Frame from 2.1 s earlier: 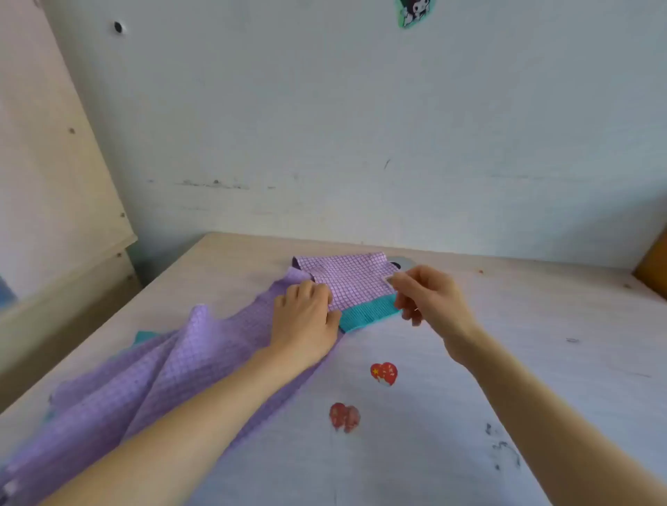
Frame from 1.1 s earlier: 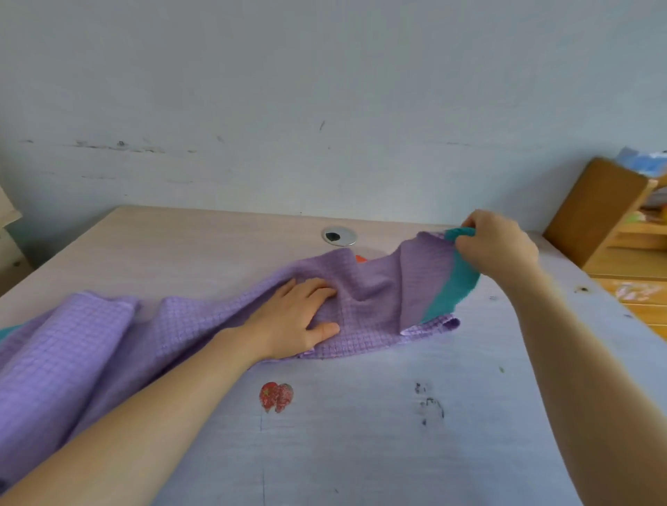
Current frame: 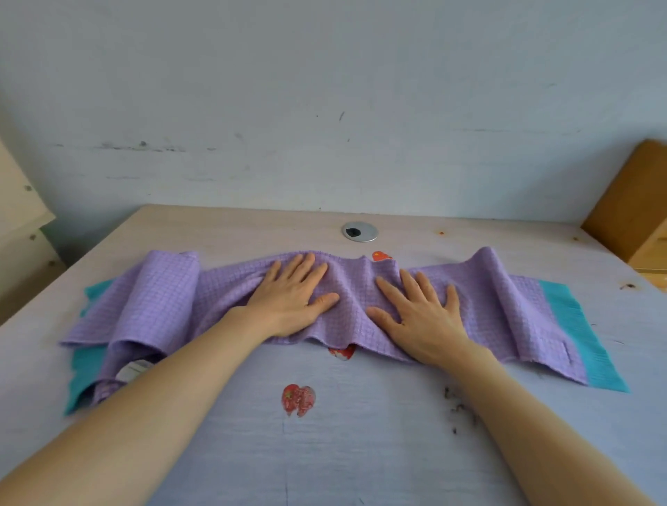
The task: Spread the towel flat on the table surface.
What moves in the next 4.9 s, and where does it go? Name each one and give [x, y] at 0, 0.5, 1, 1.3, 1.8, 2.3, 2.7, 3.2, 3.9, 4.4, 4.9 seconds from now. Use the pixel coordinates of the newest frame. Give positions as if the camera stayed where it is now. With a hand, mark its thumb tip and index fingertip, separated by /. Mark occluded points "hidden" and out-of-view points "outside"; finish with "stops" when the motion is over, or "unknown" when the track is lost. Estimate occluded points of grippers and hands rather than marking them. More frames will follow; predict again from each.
purple checked towel with teal ends: [328, 297] [316, 295] [357, 301] [360, 298] [349, 300] [360, 302] [364, 299] [329, 309] [312, 308] [355, 306] [346, 301]
left hand: [334, 292]/[324, 258] [386, 283]/[377, 260] [497, 321]/[484, 288] [498, 322]/[490, 288] [500, 322]/[490, 285] [391, 297]/[368, 265] [379, 308]/[362, 274] [281, 238]/[279, 222] [212, 214]/[215, 222] [356, 265]/[353, 236] [200, 276]/[169, 268]
right hand: [368, 306]/[377, 273] [495, 270]/[490, 251] [554, 307]/[553, 289] [608, 311]/[594, 291] [544, 282]/[542, 259] [436, 303]/[443, 273] [465, 307]/[468, 279] [321, 286]/[320, 256] [307, 278]/[302, 248] [389, 270]/[369, 234] [397, 287]/[380, 271]

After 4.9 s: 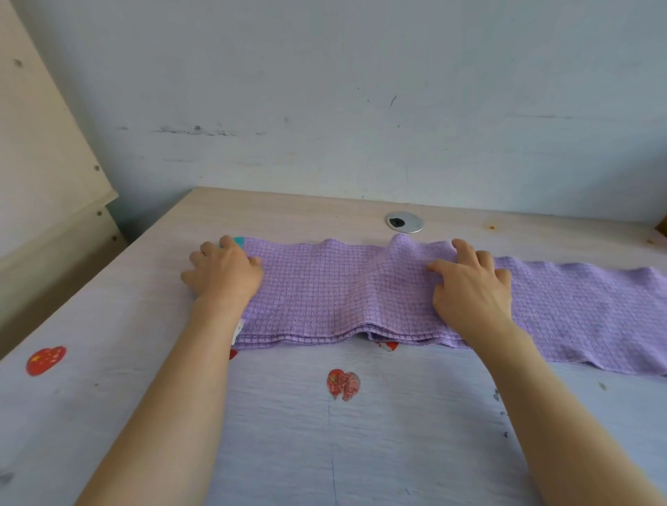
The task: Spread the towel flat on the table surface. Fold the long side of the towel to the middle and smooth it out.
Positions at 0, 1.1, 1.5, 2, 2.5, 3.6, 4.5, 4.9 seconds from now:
purple checked towel with teal ends: [391, 292] [415, 298] [416, 289] [378, 282] [436, 301] [406, 304] [369, 306] [341, 310]
left hand: [250, 257]/[221, 248] [378, 276]/[353, 271] [350, 214]/[349, 223] [196, 123]/[205, 130] [417, 291]/[417, 258] [419, 246]/[425, 203] [411, 304]/[405, 266] [383, 281]/[380, 258]
right hand: [446, 281]/[428, 264] [510, 203]/[500, 174] [482, 211]/[465, 176] [500, 231]/[483, 193] [530, 238]/[506, 202] [538, 262]/[513, 214] [544, 292]/[532, 272] [476, 284]/[493, 281]

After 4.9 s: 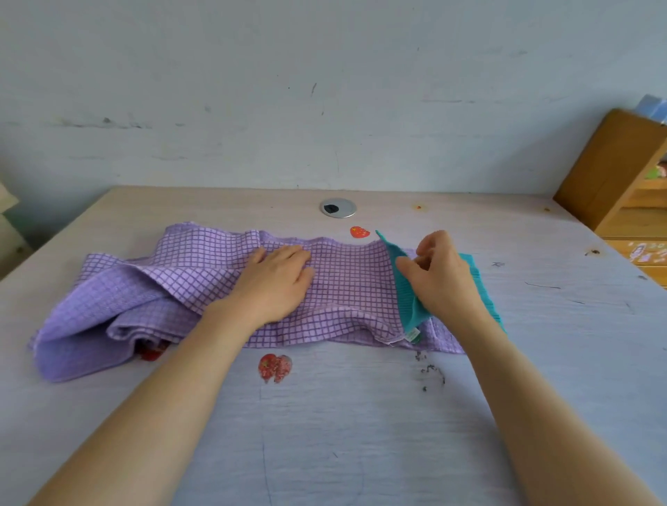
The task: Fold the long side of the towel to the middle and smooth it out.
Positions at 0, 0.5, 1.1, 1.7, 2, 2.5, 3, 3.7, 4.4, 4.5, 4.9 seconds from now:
purple checked towel with teal ends: [276, 297] [289, 291] [290, 301] [286, 313] [289, 312] [288, 314] [283, 318] [305, 301] [276, 268] stops
left hand: [313, 264]/[311, 243] [344, 252]/[337, 223] [349, 271]/[348, 247] [344, 252]/[343, 244] [347, 262]/[343, 265] [353, 276]/[342, 273] [352, 269]/[344, 268] [333, 239]/[311, 238] [303, 179]/[295, 168] [305, 180]/[294, 170] [305, 180]/[288, 175]
right hand: [397, 258]/[412, 253] [485, 221]/[460, 190] [470, 279]/[454, 253] [445, 274]/[438, 259] [441, 254]/[440, 251] [425, 277]/[424, 275] [420, 274]/[422, 268] [436, 198]/[435, 187] [442, 190]/[439, 165] [441, 191]/[436, 166] [442, 186]/[438, 179]

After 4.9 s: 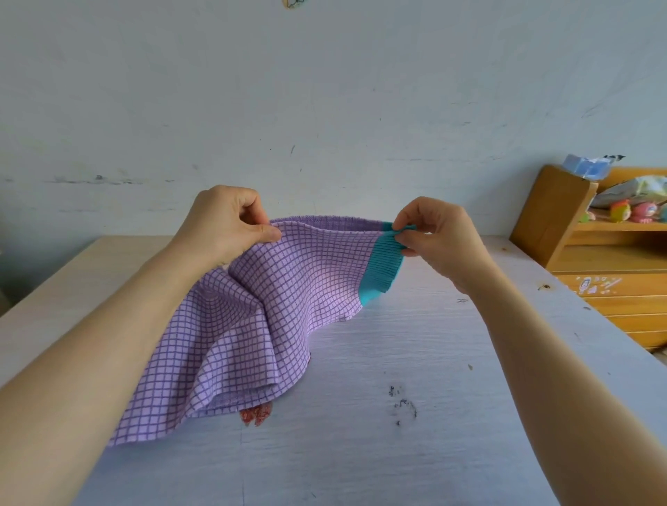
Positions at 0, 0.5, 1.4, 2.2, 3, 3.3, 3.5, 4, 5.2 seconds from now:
purple checked towel with teal ends: [255, 313] [266, 306] [313, 355] [316, 343] [309, 339] [311, 339] [310, 335] [299, 327] [299, 322]
left hand: [283, 233]/[269, 230] [290, 216]/[292, 229] [364, 291]/[366, 287] [293, 304]/[275, 302] [270, 265]/[282, 266] [289, 290]/[282, 300] [305, 282]/[290, 286] [353, 359]/[344, 305] [343, 271]/[335, 271]
right hand: [403, 236]/[397, 231] [424, 197]/[416, 191] [374, 277]/[372, 265] [341, 305]/[345, 282] [348, 302]/[354, 280] [365, 297]/[368, 277] [368, 296]/[371, 276] [375, 293]/[379, 273] [389, 280]/[390, 268]

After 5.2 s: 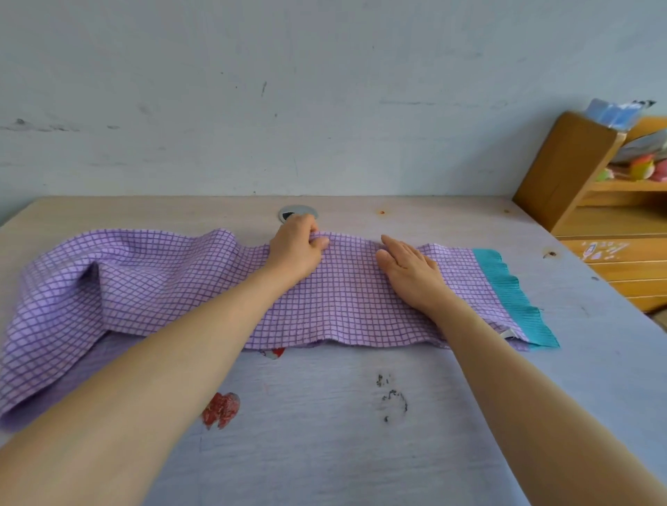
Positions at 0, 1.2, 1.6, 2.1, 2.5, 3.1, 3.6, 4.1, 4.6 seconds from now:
purple checked towel with teal ends: [276, 297] [278, 301] [288, 304] [295, 295] [306, 290] [303, 291] [309, 289] [286, 290] [275, 287]
left hand: [327, 238]/[317, 238] [316, 269]/[307, 239] [307, 275]/[294, 241] [183, 299]/[186, 244] [155, 295]/[165, 243] [137, 245]/[173, 260] [106, 230]/[82, 229] [3, 248]/outside [163, 264]/[153, 266]
right hand: [380, 249]/[381, 234] [334, 274]/[341, 246] [300, 253]/[308, 237] [271, 266]/[281, 242] [282, 263]/[295, 238] stops

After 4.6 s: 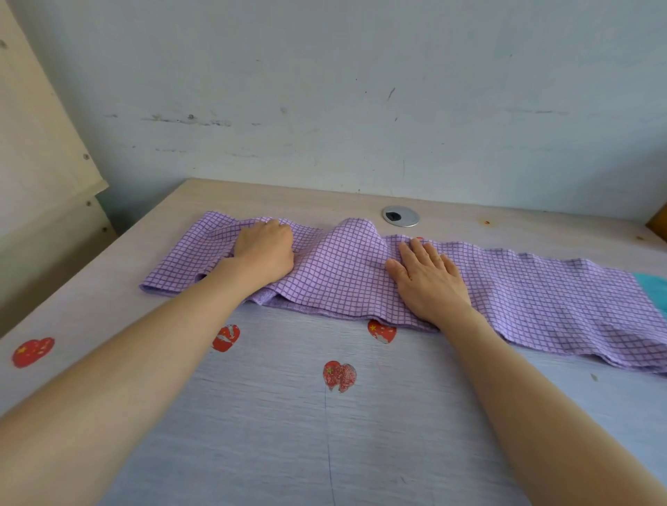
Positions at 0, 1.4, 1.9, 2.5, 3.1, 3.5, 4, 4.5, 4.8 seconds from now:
purple checked towel with teal ends: [380, 280] [385, 283] [382, 282] [393, 287] [391, 288] [386, 287] stops
left hand: [288, 243]/[279, 244] [233, 233]/[216, 229] [228, 197]/[238, 165] [446, 261]/[429, 255] [300, 237]/[315, 229] [263, 239]/[247, 240] [247, 220]/[257, 208] [381, 261]/[374, 234] [319, 245]/[304, 223]
right hand: [390, 259]/[401, 238] [390, 260]/[401, 238] [388, 260]/[401, 238] [414, 280]/[422, 243] [410, 265]/[414, 245] [277, 286]/[280, 287] [269, 282]/[273, 292] [390, 264]/[400, 241] [392, 266]/[399, 240]

